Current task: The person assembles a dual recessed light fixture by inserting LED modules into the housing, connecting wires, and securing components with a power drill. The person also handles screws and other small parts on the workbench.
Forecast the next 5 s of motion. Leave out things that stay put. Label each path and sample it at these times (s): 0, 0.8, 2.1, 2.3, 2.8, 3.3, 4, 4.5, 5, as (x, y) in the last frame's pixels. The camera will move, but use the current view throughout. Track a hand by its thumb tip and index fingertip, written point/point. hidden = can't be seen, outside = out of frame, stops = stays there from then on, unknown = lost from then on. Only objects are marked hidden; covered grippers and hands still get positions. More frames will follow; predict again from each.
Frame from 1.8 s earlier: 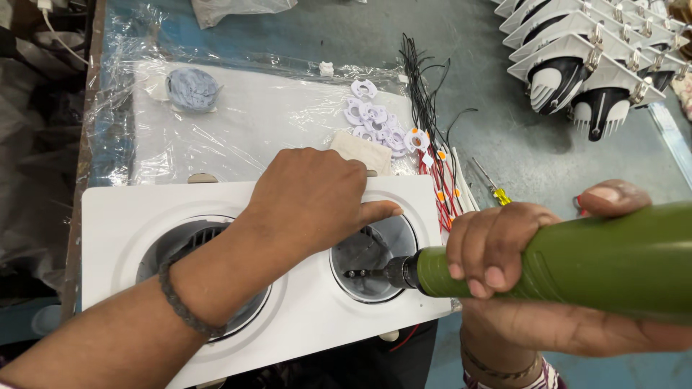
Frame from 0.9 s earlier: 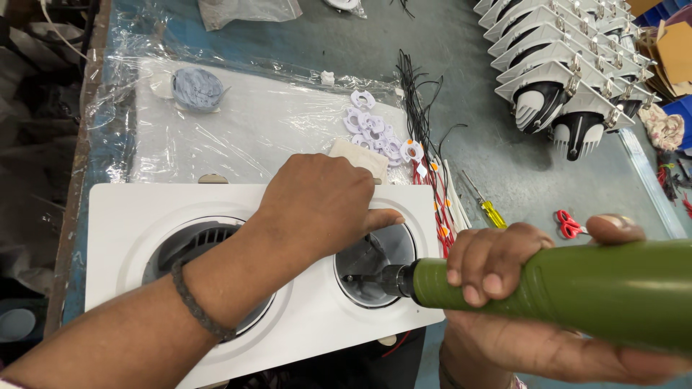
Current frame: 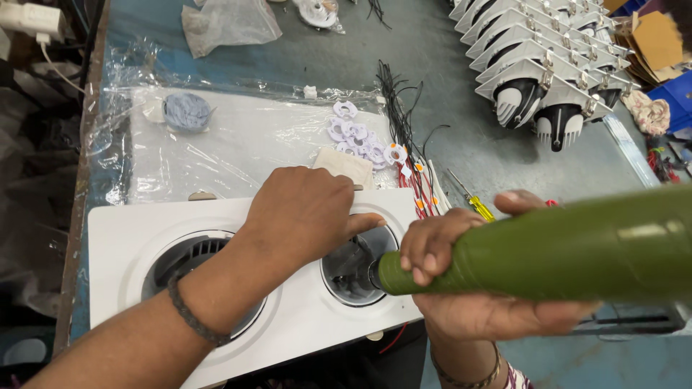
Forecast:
white dual recessed light fixture: (268, 283) (307, 245) (306, 247) (303, 249) (301, 260) (300, 262) (301, 260) (300, 252) (300, 249)
green power drill: (551, 254) (402, 165) (391, 185) (385, 181) (362, 189) (354, 194) (366, 197) outside outside
left hand: (377, 226)/(331, 213) (256, 212)/(227, 180) (259, 213)/(229, 180) (254, 213)/(227, 178) (247, 216)/(222, 182) (243, 217)/(223, 183) (247, 217)/(226, 182) (233, 194)/(225, 185) (195, 190)/(208, 183)
right hand: (612, 308)/(495, 212) (483, 154)/(314, 113) (486, 227)/(310, 155) (459, 203)/(284, 144) (393, 262)/(255, 171) (371, 244)/(244, 171) (390, 234)/(259, 180) (256, 220)/(281, 142) (223, 274)/(224, 270)

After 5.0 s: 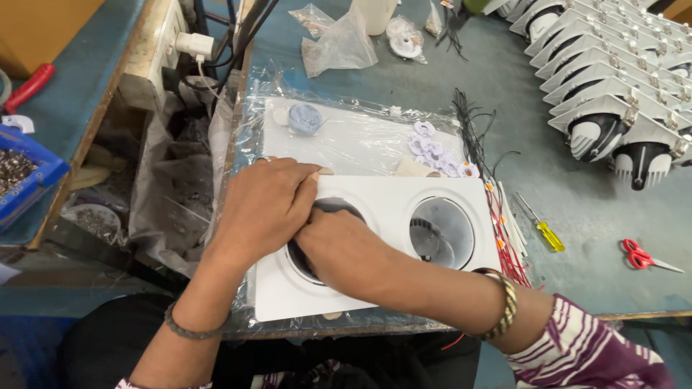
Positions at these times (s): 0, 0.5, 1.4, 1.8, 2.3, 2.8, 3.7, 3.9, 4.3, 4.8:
white dual recessed light fixture: (381, 240) (374, 248) (373, 246) (374, 240) (358, 217) (379, 264) stops
left hand: (312, 177)/(318, 174) (305, 202)/(294, 180) (309, 218)/(287, 175) (319, 205)/(288, 164) (313, 184)/(278, 149) (329, 233)/(294, 188) (195, 309)/(198, 281) (235, 309)/(238, 284) (383, 327)/(346, 325) (399, 336)/(359, 338)
right hand: (314, 252)/(314, 249) (508, 226)/(509, 211) (417, 265)/(409, 257) (422, 252)/(418, 241) (456, 245)/(456, 232) (469, 259)/(468, 229) (472, 198)/(480, 203) (473, 196)/(476, 199) (489, 224)/(493, 225) (481, 240)/(482, 238)

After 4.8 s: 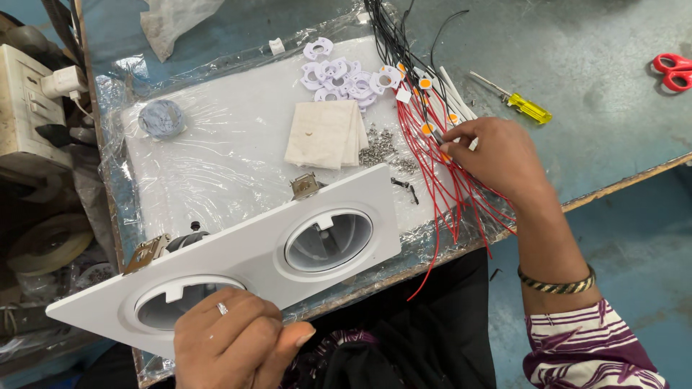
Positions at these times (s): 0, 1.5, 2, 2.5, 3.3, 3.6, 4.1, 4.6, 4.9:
white LED module with red and black wires: (386, 79) (356, 75) (280, 254) (157, 215) (41, 135) (71, 122) stops
small thin paste applicator: hidden hidden hidden hidden (216, 92) (211, 94) (216, 89) (212, 78) (214, 76)
left hand: (314, 325)/(272, 342) outside (271, 268)/(262, 270) (164, 222)/(162, 224) (37, 117)/(60, 114) (83, 109)/(101, 111) stops
right hand: (447, 148)/(451, 143) (374, 67)/(373, 62) (292, 251)/(286, 237) (200, 208)/(187, 181) (224, 93)/(208, 83) (205, 78)/(211, 77) (208, 71)/(212, 69) (204, 64)/(218, 62) (205, 66)/(221, 69)

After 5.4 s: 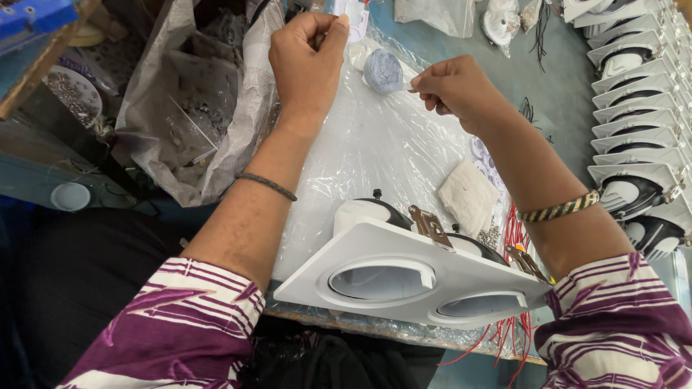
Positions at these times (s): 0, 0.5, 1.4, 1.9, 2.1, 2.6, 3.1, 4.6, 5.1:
white LED module with red and black wires: (353, 15) (351, 20) (353, 19) (352, 17) (354, 23) (376, 47) (380, 52) (381, 55) (381, 57)
small thin paste applicator: (411, 91) (410, 58) (394, 84) (407, 53) (410, 45) (398, 42) (396, 50) (402, 46) (398, 52)
left hand: outside/(352, 11) (350, 15)/(354, 26) (355, 14)/(357, 28) (351, 11)/(355, 21) (357, 21)/(360, 31) (376, 48)/(379, 57) (378, 52)/(380, 65) (380, 56)/(381, 68) (383, 57)/(383, 70)
right hand: (410, 82)/(409, 88) (425, 57)/(420, 59) (406, 86)/(400, 86) (423, 58)/(418, 60) (429, 50)/(424, 47) (418, 54)/(415, 40) (412, 59)/(409, 46) (430, 52)/(419, 43) (430, 55)/(414, 48)

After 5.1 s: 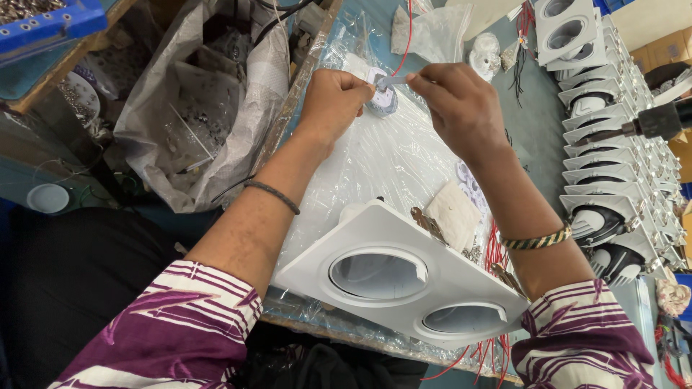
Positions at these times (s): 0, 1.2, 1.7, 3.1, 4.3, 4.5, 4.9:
white dual recessed light fixture: (419, 284) (419, 284) (419, 284) (411, 279) (443, 320) stops
white LED module with red and black wires: (378, 83) (380, 82) (375, 83) (347, 52) (388, 262) (382, 257) (373, 257)
left hand: (381, 83)/(380, 94) (383, 79)/(380, 92) (376, 79)/(374, 92) (345, 32)/(344, 49) (371, 271)/(369, 262) (366, 271)/(362, 263) (358, 271)/(355, 255)
right hand: (423, 85)/(409, 78) (434, 75)/(416, 70) (427, 78)/(423, 71) (388, 267)/(419, 205) (498, 286)/(478, 244) (410, 277)/(393, 230) (404, 271)/(384, 232)

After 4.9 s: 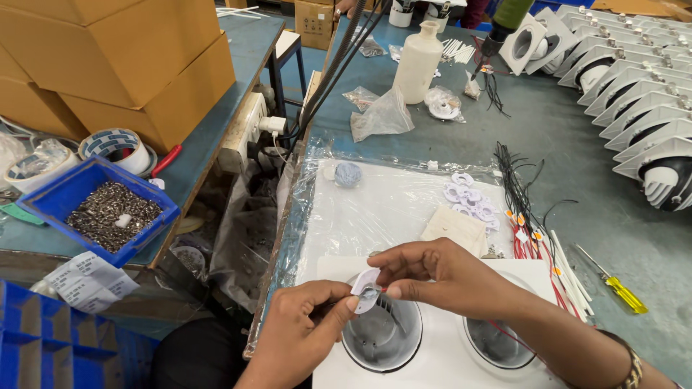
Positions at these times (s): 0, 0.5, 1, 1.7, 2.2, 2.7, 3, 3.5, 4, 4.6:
white dual recessed light fixture: (441, 330) (441, 330) (441, 330) (441, 330) (441, 330) (441, 330) (441, 330) (441, 324) (435, 325) (412, 305)
white LED module with red and black wires: (367, 290) (359, 293) (374, 323) (376, 332) (370, 323) (374, 321) (375, 322) (375, 322) (371, 322) (351, 312)
left hand: (353, 303)/(356, 294) (345, 304)/(350, 298) (366, 357)/(348, 346) outside/(322, 357) outside/(359, 340) outside/(362, 337) outside/(358, 347) outside/(360, 353) outside/(362, 342) outside/(346, 333)
right hand: (393, 292)/(372, 268) (384, 291)/(365, 280) (402, 316)/(386, 319) (404, 340)/(402, 327) (409, 344)/(407, 332) (486, 294)/(449, 270) (489, 282)/(491, 225) (452, 296)/(451, 255) (399, 288)/(413, 259) (384, 272)/(395, 250)

